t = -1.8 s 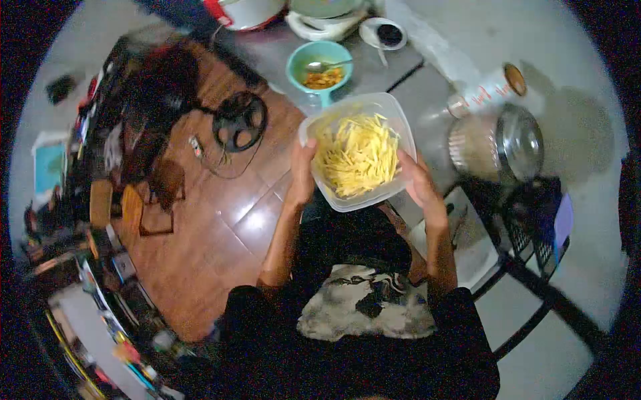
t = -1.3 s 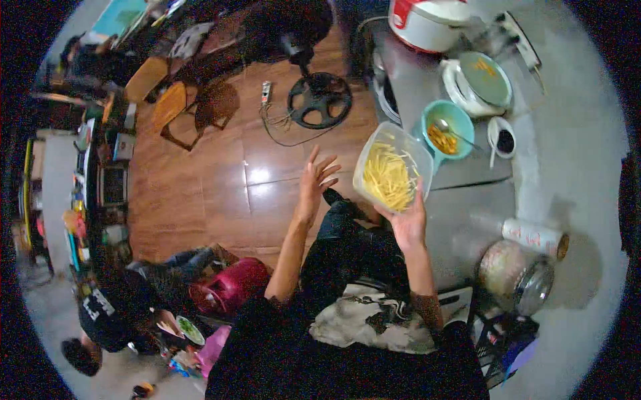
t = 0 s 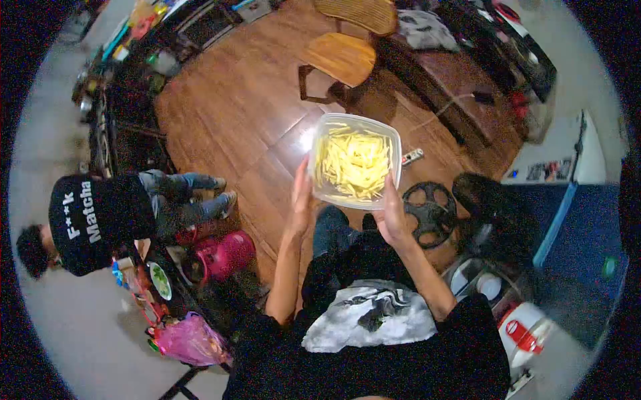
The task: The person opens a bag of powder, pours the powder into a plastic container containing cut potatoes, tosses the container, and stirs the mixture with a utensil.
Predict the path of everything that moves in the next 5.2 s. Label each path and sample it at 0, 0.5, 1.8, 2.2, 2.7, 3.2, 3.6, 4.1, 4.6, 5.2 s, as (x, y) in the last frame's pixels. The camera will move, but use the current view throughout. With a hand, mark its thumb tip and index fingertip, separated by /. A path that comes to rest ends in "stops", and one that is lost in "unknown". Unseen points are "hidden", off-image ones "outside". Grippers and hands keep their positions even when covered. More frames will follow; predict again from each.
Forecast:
clear plastic container of cut potatoes: (356, 162) (355, 213) (298, 55) (285, 30) (266, 7) (276, 8) (300, 1) stops
left hand: (313, 200)/(315, 181) (308, 236)/(328, 224) (255, 53)/(266, 55) (245, 14)/(256, 21) (245, 0)/(248, 7) (254, 4)/(257, 8) outside outside outside outside
right hand: (401, 204)/(387, 189) (403, 239)/(397, 221) (323, 28)/(313, 35) (313, 14)/(306, 23) outside outside outside outside outside outside

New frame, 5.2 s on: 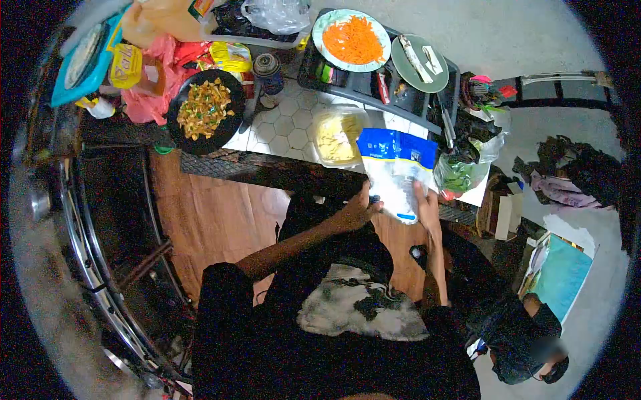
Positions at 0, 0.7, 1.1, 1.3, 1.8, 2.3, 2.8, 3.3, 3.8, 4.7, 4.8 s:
clear plastic container of cut potatoes: (339, 136) (339, 136) (339, 136) (339, 136) (339, 136) (339, 136) (339, 136) (344, 156) (354, 125) (347, 111) (339, 120)
blue and clear bag of powder: (397, 173) (394, 159) (382, 162) (383, 165) (391, 168) (416, 142) (424, 135) stops
left hand: (383, 204)/(369, 177) (314, 145)/(307, 139) (364, 179)/(366, 166) (371, 187)/(372, 171) (383, 185)/(383, 171) (312, 140)/(310, 138) (320, 137)/(314, 137) (326, 149)/(321, 137) (271, 130)/(273, 112) (282, 135)/(289, 121) (298, 118)/(302, 108)
right hand: (416, 182)/(410, 184) (417, 182)/(413, 184) (404, 181)/(403, 186) (405, 181)/(403, 187) (411, 182)/(409, 186) (421, 167)/(412, 174) (433, 155)/(436, 151) (378, 159)/(378, 148) (395, 140)/(379, 133) (387, 137)/(373, 126) (368, 148)/(375, 131)

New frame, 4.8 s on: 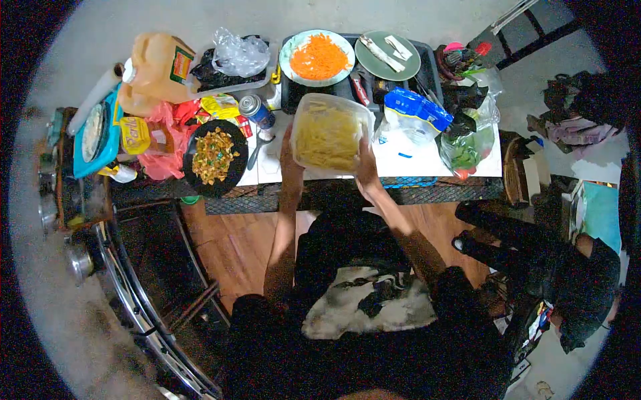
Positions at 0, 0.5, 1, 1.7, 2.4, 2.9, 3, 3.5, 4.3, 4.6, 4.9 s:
clear plastic container of cut potatoes: (332, 134) (333, 144) (339, 153) (349, 169) (356, 147) (372, 144) (368, 134) (375, 162) (364, 150) (352, 157) (340, 169)
left hand: (279, 142)/(285, 132) (298, 175)/(293, 157) (318, 167)/(309, 148) (285, 151)/(297, 139) (281, 159)/(289, 147) (307, 162)/(310, 146) (312, 163)/(314, 147) (379, 145)/(368, 133) (307, 215)/(300, 194) (283, 217)/(278, 197) (277, 219)/(272, 196)
right hand: (356, 150)/(360, 133) (361, 172)/(368, 152) (380, 163)/(376, 151) (375, 163)/(366, 157) (387, 150)/(366, 145) (401, 149)/(380, 143) (403, 149)/(381, 143) (431, 149)/(423, 134) (391, 164)/(373, 158) (373, 187)/(362, 174) (332, 231)/(343, 204)

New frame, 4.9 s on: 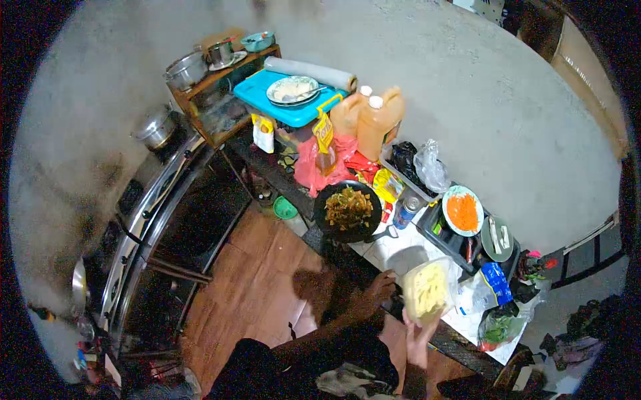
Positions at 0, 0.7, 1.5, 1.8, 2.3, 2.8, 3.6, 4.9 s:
clear plastic container of cut potatoes: (428, 290) (432, 251) (410, 231) (373, 213) (347, 187) (351, 193) (380, 207) (370, 205)
left hand: (387, 287)/(390, 271) (384, 275)/(375, 255) (392, 246)/(373, 224) (353, 207)/(349, 195) (305, 169)/(314, 168) (307, 172)/(319, 169) (330, 182)/(336, 174) (352, 176)/(362, 179)
right hand: (416, 320)/(438, 307) (423, 279)/(437, 264) (394, 254)/(422, 236) (405, 214)/(403, 211) (378, 188)/(378, 189) (377, 204)/(372, 203) (386, 224)/(386, 221) (399, 225)/(393, 224)

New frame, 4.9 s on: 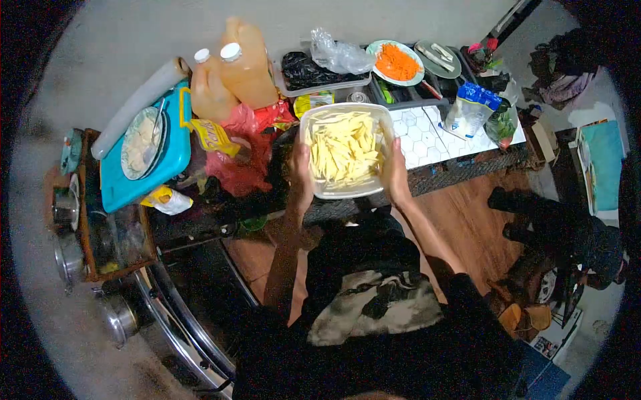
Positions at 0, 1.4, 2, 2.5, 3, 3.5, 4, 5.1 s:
clear plastic container of cut potatoes: (347, 150) (362, 174) (389, 166) (389, 152) (380, 154) (412, 140) (423, 132) (431, 131)
left hand: (302, 147)/(308, 136) (324, 153)/(332, 142) (304, 175)/(308, 168) (334, 176)/(330, 166) (356, 143)/(343, 122) (383, 151)/(369, 142) (392, 166)/(380, 158) (395, 135)/(396, 129)
right hand: (396, 142)/(378, 141) (400, 152)/(392, 143) (411, 167)/(406, 162) (406, 161)/(400, 154) (417, 141)/(409, 132) (439, 126)/(425, 131) (447, 130)/(433, 130) (466, 133)/(453, 132)

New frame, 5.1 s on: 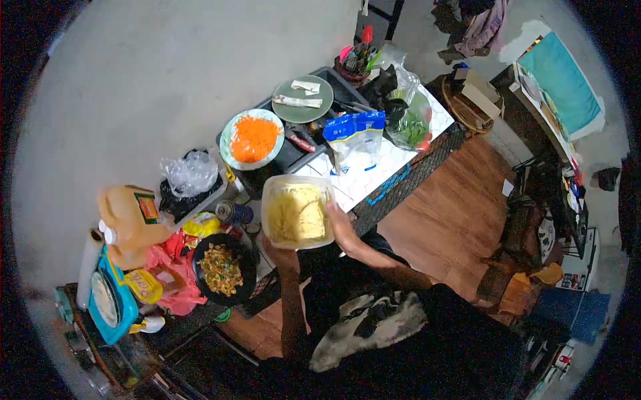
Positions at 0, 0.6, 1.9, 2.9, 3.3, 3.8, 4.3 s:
clear plastic container of cut potatoes: (298, 212) (301, 209) (358, 206) (357, 210) (358, 199) (336, 192) (300, 208)
metal spoon: hidden hidden hidden (365, 29) (402, 24) (414, 175) (340, 195)
left hand: (265, 233)/(270, 219) (298, 255)/(292, 239) (360, 234)/(344, 228) (360, 241)/(346, 233) (359, 231)/(346, 223) (325, 221)/(318, 210) (279, 233)/(277, 226)
right hand: (330, 203)/(323, 199) (406, 59)/(403, 52) (357, 55)/(357, 51) (362, 21)/(361, 25) (408, 14)/(401, 20) (419, 187)/(412, 195) (366, 195)/(357, 192)

